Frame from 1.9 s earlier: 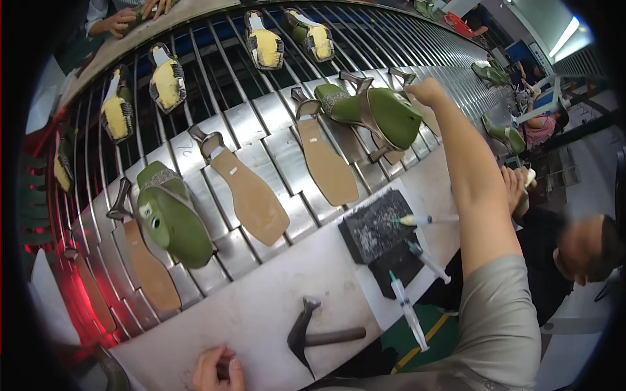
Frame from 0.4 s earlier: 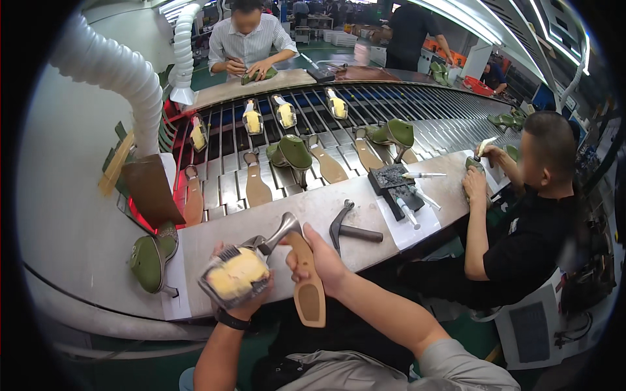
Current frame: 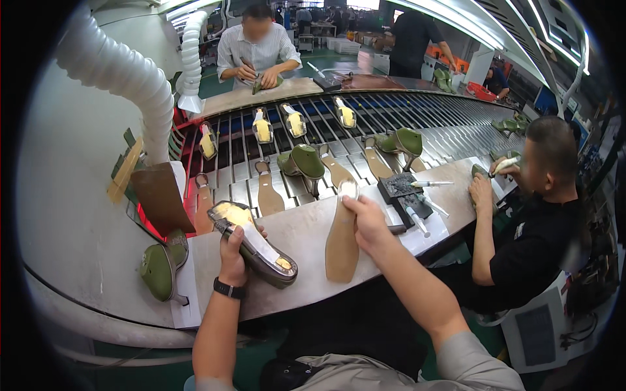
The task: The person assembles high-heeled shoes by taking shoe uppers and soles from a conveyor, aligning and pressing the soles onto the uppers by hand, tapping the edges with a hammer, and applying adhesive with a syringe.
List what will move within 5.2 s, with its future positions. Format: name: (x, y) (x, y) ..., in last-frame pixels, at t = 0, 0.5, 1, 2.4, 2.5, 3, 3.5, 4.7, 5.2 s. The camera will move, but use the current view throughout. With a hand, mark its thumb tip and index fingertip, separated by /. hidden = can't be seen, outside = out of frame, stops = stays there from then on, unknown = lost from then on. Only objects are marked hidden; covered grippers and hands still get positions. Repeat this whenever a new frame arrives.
tan sole with metallic heel: (342, 238) (325, 225) (310, 225) (348, 309) (352, 295) (323, 302) (335, 293) (311, 300) (322, 284)
shoe upper on green last: (252, 244) (253, 248) (248, 257) (276, 245) (281, 250) (306, 276) (298, 273) (314, 302) (331, 303)
left hand: (236, 225)/(248, 218) (222, 223)/(246, 212) (214, 233)/(243, 216) (248, 237)/(271, 211) (245, 229)/(268, 200) (289, 253)/(288, 213) (282, 242)/(287, 213) (298, 286)/(311, 245) (315, 291)/(321, 235)
right hand: (346, 193)/(341, 194) (332, 263)/(323, 244) (307, 245)/(318, 262) (351, 316)/(342, 310) (350, 306)/(344, 301) (322, 316)/(318, 314) (322, 300)/(311, 293) (316, 312)/(312, 327) (332, 296)/(314, 298)

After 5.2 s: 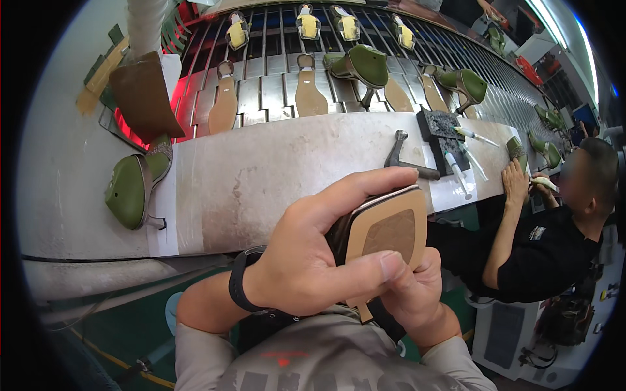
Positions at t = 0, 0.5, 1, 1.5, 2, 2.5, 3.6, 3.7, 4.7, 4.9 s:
tan sole with metallic heel: (385, 244) (402, 219) (405, 201) (388, 213) (300, 283) (262, 281) (322, 193) (314, 195) (283, 215) (281, 210)
shoe upper on green last: (344, 235) (355, 209) (355, 209) (342, 214) (310, 233) (292, 230) (305, 210) (298, 210) (266, 198) (264, 198)
left hand: (387, 262)/(399, 173) (373, 134)/(409, 138) (381, 153)/(399, 112) (360, 184)/(383, 127) (281, 254)/(291, 213) (268, 234)/(227, 204) (241, 153)/(267, 145) (240, 144)/(265, 138) (252, 120)/(299, 155) (253, 120)/(299, 156)
right hand: (391, 260)/(362, 256) (420, 214)/(378, 210) (421, 183)/(384, 179) (411, 204)/(380, 205) (320, 296)/(329, 297) (286, 289)/(303, 294) (395, 215)/(382, 212) (382, 228)/(371, 223) (305, 228)/(279, 217) (302, 208)/(275, 206)

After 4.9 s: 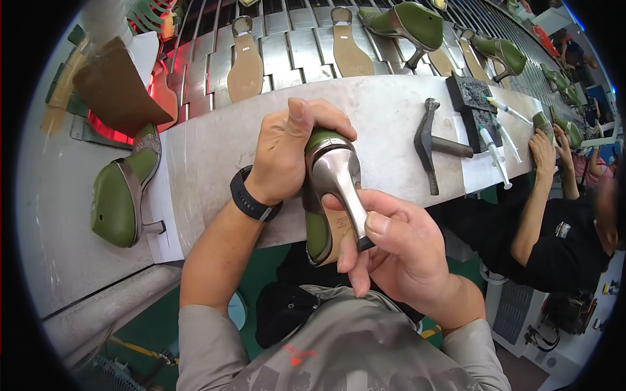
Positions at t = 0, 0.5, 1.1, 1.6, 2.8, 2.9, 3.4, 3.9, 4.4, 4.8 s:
tan sole with metallic heel: (340, 210) (334, 207) (342, 198) (364, 191) (371, 185) (361, 181) (331, 191) (326, 197) (342, 185) (365, 175)
shoe upper on green last: (317, 195) (314, 197) (317, 199) (331, 195) (339, 194) (329, 185) (311, 167) (316, 163) (332, 161) (344, 151)
right hand: (373, 213)/(326, 199) (359, 210)/(320, 200) (379, 165)/(341, 164) (371, 140)/(379, 154) (350, 138)/(356, 131) (326, 124)/(345, 117) (328, 200)/(322, 151) (335, 177)/(336, 149) (345, 185)/(334, 140) (383, 163)/(384, 107)

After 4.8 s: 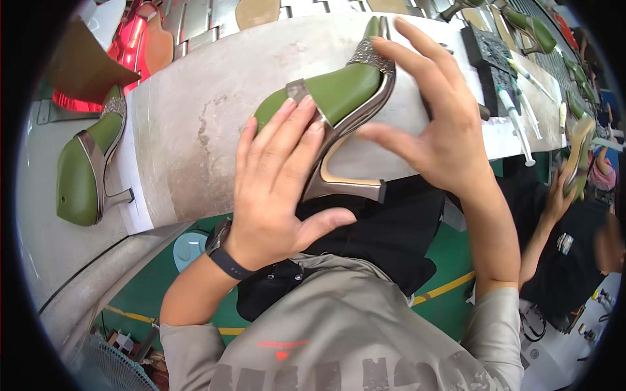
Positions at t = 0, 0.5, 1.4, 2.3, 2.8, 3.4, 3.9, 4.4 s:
tan sole with metallic heel: (357, 127) (367, 129) (382, 85) (377, 108) (362, 123) (357, 137) (356, 126) (375, 113)
shoe upper on green last: (331, 96) (349, 100) (362, 91) (359, 98) (353, 100) (352, 106) (336, 108) (357, 105)
cobbler's hammer: (480, 110) (446, 123) (472, 59) (457, 131) (390, 205) (396, 205) (417, 180) (464, 38)
left hand: (344, 204)/(319, 120) (372, 84)/(361, 41) (358, 108)/(364, 37) (358, 83)/(361, 39) (344, 61)/(353, 29) (332, 85)/(335, 76) (344, 80)/(336, 72) (360, 125)/(352, 44)
right hand: (381, 114)/(384, 40) (441, 107)/(438, 73) (436, 63)/(418, 51) (424, 127)/(422, 97) (348, 192)/(357, 153) (362, 199)/(358, 162) (367, 175)/(367, 138) (423, 21)/(414, 19)

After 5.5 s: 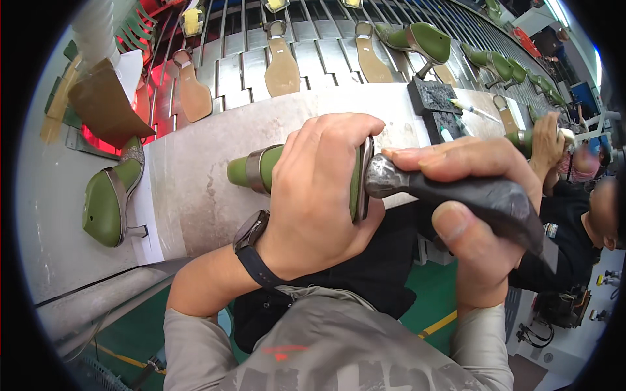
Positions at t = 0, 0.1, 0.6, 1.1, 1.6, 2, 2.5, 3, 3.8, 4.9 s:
tan sole with metallic heel: (370, 181) (367, 187) (343, 238) (297, 171) (298, 189) (300, 182) (302, 177) (305, 188) (325, 203) (320, 172)
shoe upper on green last: (289, 171) (289, 173) (270, 191) (260, 182) (262, 195) (265, 197) (266, 192) (270, 201) (282, 213) (283, 183)
cobbler's hammer: (474, 200) (474, 193) (463, 230) (367, 290) (373, 238) (377, 240) (367, 300) (378, 246) (345, 149) (426, 224)
left hand: (360, 177)/(373, 118) (353, 183)/(372, 123) (344, 227)/(357, 200) (323, 232)/(287, 214) (314, 236)/(298, 226) (301, 233)/(298, 223) (316, 236)/(291, 218) (308, 237)/(300, 226) (323, 249)/(319, 240) (327, 230)/(308, 214)
right hand: (439, 218)/(436, 158) (442, 212)/(434, 157) (409, 277)/(399, 218) (338, 286)/(336, 266) (354, 240)/(346, 218) (336, 255)/(331, 224) (326, 294)/(323, 270) (339, 251)/(335, 219) (296, 167)/(289, 155) (387, 231)/(397, 194)

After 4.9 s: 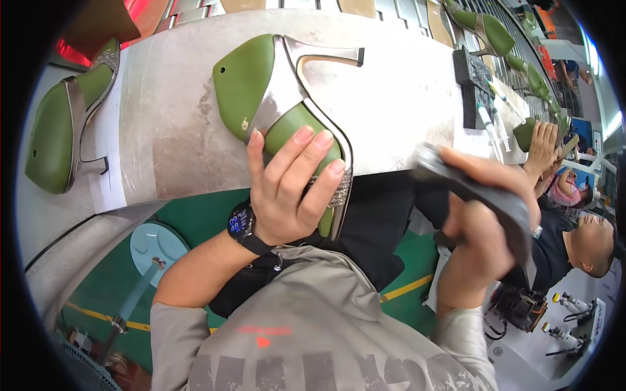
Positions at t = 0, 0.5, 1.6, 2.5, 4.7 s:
tan sole with metallic heel: (328, 112) (319, 106) outside outside outside
shoe upper on green last: (282, 117) (272, 111) outside stops
cobbler's hammer: (481, 200) (433, 192) (446, 122) stops
tan sole with metallic heel: hidden hidden (520, 61) (470, 51) (334, 75)
shoe upper on green last: hidden hidden outside outside (293, 169)
left hand: (341, 181)/(336, 160) (339, 180)/(331, 155) (354, 101)/(349, 75) outside (296, 234)/(313, 195)
right hand: (462, 202)/(465, 160) (395, 189)/(388, 158) outside (466, 35)/(470, 38) (341, 133)/(357, 124)

